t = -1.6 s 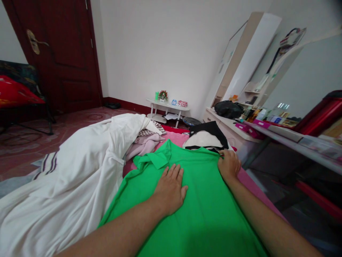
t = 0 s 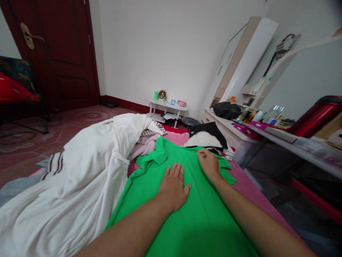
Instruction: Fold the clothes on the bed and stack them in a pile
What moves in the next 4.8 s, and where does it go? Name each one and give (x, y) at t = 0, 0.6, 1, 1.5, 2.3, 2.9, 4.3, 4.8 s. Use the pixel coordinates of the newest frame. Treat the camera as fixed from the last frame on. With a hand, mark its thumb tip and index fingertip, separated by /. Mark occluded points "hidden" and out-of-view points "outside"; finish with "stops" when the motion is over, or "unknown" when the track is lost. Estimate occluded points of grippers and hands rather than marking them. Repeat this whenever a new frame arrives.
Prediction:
green polo shirt: (190, 207) (188, 211) (191, 211) (182, 210) (178, 221) (180, 203) (179, 250) (193, 210)
left hand: (191, 185)/(184, 168) (190, 186)/(185, 170) (190, 186)/(184, 170) (187, 186)/(183, 170) (150, 154)/(154, 147) (149, 125)/(149, 129) outside unknown
right hand: (200, 154)/(198, 154) (234, 173)/(233, 175) (201, 169)/(201, 159) (179, 163)/(181, 158) (178, 167)/(180, 158) (179, 166)/(179, 159) (176, 162)/(179, 165) (187, 141)/(185, 142)

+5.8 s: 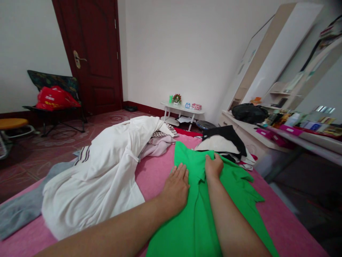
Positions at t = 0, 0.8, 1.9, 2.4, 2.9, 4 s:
green polo shirt: (203, 203) (206, 191) outside outside outside (193, 205)
left hand: (189, 184)/(188, 170) (189, 185)/(188, 168) (192, 190)/(187, 174) outside/(196, 217) outside outside
right hand: (208, 156)/(209, 153) (186, 143)/(186, 145) unknown

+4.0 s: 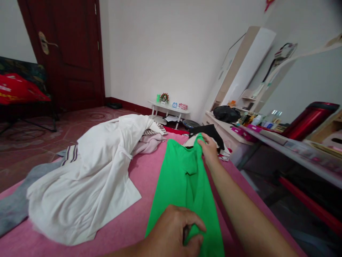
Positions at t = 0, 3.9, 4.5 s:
green polo shirt: (184, 191) (181, 195) (180, 226)
left hand: (196, 242)/(205, 234) (173, 190)/(167, 180) outside

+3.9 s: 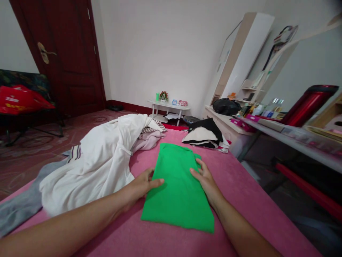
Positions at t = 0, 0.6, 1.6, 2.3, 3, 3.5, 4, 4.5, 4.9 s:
green polo shirt: (178, 186) (174, 210) (176, 196) (176, 193) (176, 194) (175, 193) (176, 194) (176, 199) (177, 194)
left hand: (167, 181)/(164, 174) outside (185, 163)/(188, 162) (187, 156)/(178, 163) (177, 150)/(173, 153) (167, 164)/(158, 162) (169, 150)/(171, 146) (172, 158)/(166, 149) (171, 157)/(167, 153)
right hand: (191, 169)/(195, 160) (202, 248)/(191, 224) (189, 160)/(193, 157) (186, 164)/(187, 163) (192, 163)/(196, 168) (191, 160)/(193, 157) (195, 158)/(196, 150) (187, 165)/(194, 156) (189, 160)/(190, 157)

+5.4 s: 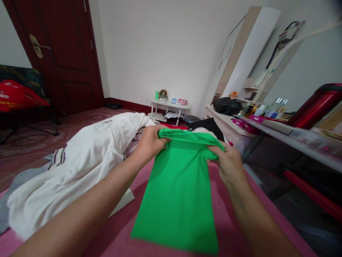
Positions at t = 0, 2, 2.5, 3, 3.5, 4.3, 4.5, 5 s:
green polo shirt: (181, 186) (190, 171) (211, 113) (201, 130) (212, 127) (211, 132) (212, 131) (211, 134)
folded black and cream garment: (206, 127) (206, 127) (206, 127) (206, 127) (197, 132) (192, 134) stops
left hand: (171, 138)/(171, 137) (171, 150)/(170, 159) (170, 160)/(169, 163) (171, 160)/(171, 163) (170, 161)/(171, 163) (171, 161)/(171, 163) (171, 162)/(171, 163) (167, 164)/(170, 165)
right hand: (210, 143)/(209, 140) (192, 161)/(186, 155) (209, 110)/(211, 109) (210, 129)/(217, 126) (223, 126)/(224, 123) (200, 136)/(205, 131) (198, 141)/(203, 133) (190, 157)/(191, 151)

